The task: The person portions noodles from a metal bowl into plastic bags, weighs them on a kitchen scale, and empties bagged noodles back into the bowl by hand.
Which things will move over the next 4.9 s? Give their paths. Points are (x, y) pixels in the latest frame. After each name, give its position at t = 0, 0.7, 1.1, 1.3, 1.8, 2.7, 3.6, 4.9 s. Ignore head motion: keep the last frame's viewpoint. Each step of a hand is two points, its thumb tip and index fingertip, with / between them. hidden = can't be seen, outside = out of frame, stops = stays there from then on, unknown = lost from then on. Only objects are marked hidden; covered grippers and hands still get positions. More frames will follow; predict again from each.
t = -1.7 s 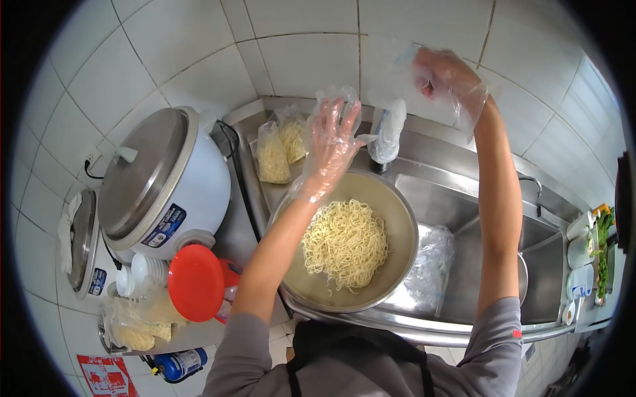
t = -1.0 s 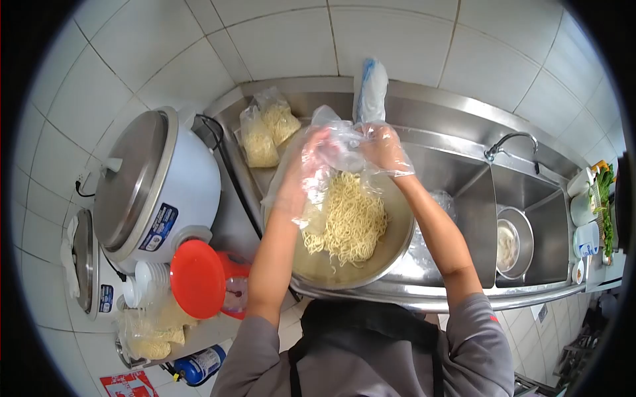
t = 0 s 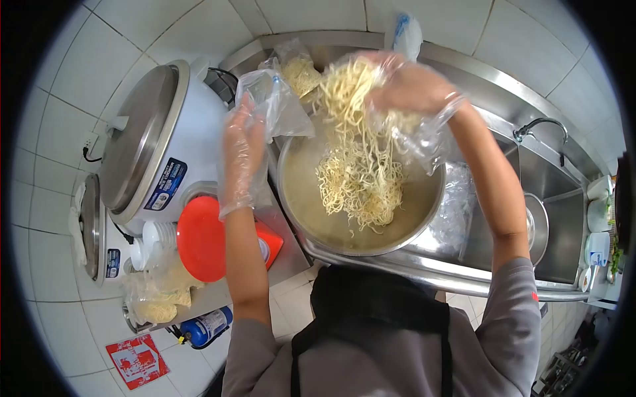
clear plastic bag: (278, 104) (347, 134) (350, 143) (349, 124) (309, 99) (324, 193) (325, 186) (331, 185)
large handful of yellow noodles: (351, 94) (360, 143) (355, 148) (357, 138) (325, 114) (326, 188) (326, 183) (331, 190)
left hand: (259, 119)/(250, 95) (349, 156)/(351, 122) (339, 157)/(335, 108) (340, 143)/(329, 92) (297, 105)/(297, 67) (302, 192)/(310, 176) (313, 191)/(297, 149) (313, 195)/(312, 158)
right hand: (375, 98)/(367, 58) (360, 125)/(347, 123) (348, 140)/(352, 136) (371, 114)/(370, 102) (380, 150)/(386, 146) (374, 149)/(363, 143) (341, 166)/(347, 159) (341, 144)/(344, 142)

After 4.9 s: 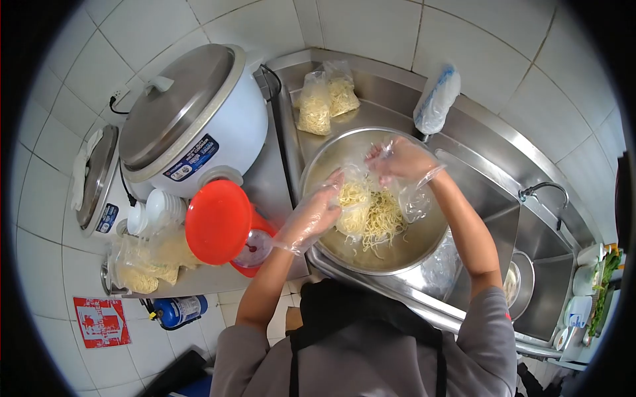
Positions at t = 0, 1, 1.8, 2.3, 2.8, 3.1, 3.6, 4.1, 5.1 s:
clear plastic bag: (354, 201) (351, 201) (351, 204) (348, 188) (194, 200) (194, 212) stops
large handful of yellow noodles: (353, 206) (351, 208) (351, 209) (350, 197) (204, 208) (205, 223) stops
small bunch of noodle strands: hidden hidden hidden hidden hidden hidden (377, 206) (392, 202) (340, 55)
left hand: (334, 206)/(342, 173) (336, 202)/(335, 175) (334, 208)/(330, 177) (317, 186)/(321, 157) (126, 213)/(135, 162) (139, 236)/(142, 194) (150, 221)/(150, 194) (128, 222)/(127, 197) (107, 224)/(104, 209)
right hand: (374, 168)/(375, 166) (365, 173)/(360, 165) (371, 185)/(368, 181) (356, 157)/(363, 155) (186, 145)/(207, 133) (181, 170)/(202, 162) (386, 214)/(390, 196) (402, 179)/(415, 171) outside

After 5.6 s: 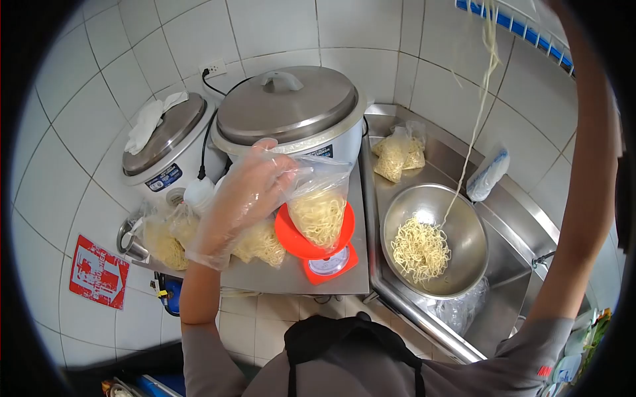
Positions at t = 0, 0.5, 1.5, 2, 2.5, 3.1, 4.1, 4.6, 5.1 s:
clear plastic bag: (318, 200) (317, 202) (315, 206) (310, 206) (310, 204) (306, 211) (309, 210) (304, 208) (304, 208)
small bunch of noodle strands: (490, 40) (420, 92) (307, 187) (307, 187) (307, 187) hidden hidden hidden hidden
small bunch of noodle strands: hidden hidden hidden hidden hidden hidden (314, 84) (504, 189) (447, 240)

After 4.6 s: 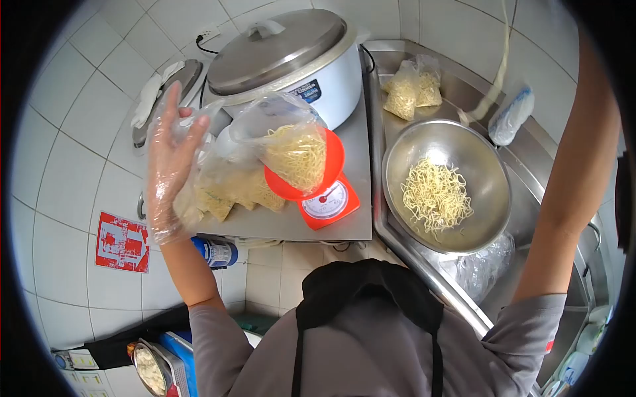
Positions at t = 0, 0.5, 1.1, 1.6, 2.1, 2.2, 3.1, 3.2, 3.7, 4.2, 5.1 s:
clear plastic bag: (283, 147) (283, 147) (283, 147) (293, 142) (313, 141) (313, 141) (385, 72) (421, 61) (431, 98) (447, 87) (447, 87)
large handful of yellow noodles: (296, 158) (296, 158) (296, 158) (304, 153) (325, 152) (325, 152) (389, 80) (425, 67) (434, 105) stops
small bunch of noodle strands: (493, 89) (455, 182) hidden hidden hidden hidden hidden hidden hidden hidden hidden
left hand: (206, 118)/(180, 88) (241, 142)/(240, 127) (224, 128)/(214, 96) (247, 135)/(257, 105) (189, 91)/(185, 63) (179, 91)/(176, 69) (375, 30)/(366, 24) (408, 24)/(397, 19) (432, 86)/(426, 78) (442, 79)/(433, 51) (497, 109)/(509, 72)
right hand: outside (462, 142)/(466, 144) (388, 159)/(380, 148) (446, 163)/(445, 157) (462, 172)/(462, 163) (463, 176)/(463, 168) (487, 194)/(487, 188) (497, 196)/(497, 190) (537, 146)/(539, 152) (533, 112)/(533, 113) (577, 64)/(568, 64)

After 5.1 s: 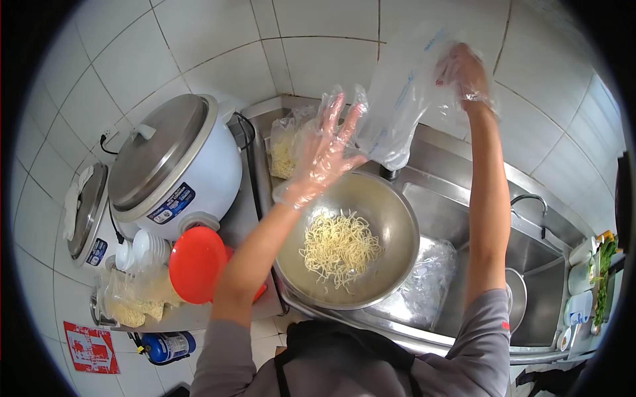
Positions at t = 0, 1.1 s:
clear plastic bag: (407, 89) (306, 225)
left hand: (357, 152)/(356, 107) (286, 219)/(288, 215)
right hand: (452, 47)/(441, 54) (339, 234)/(348, 228)

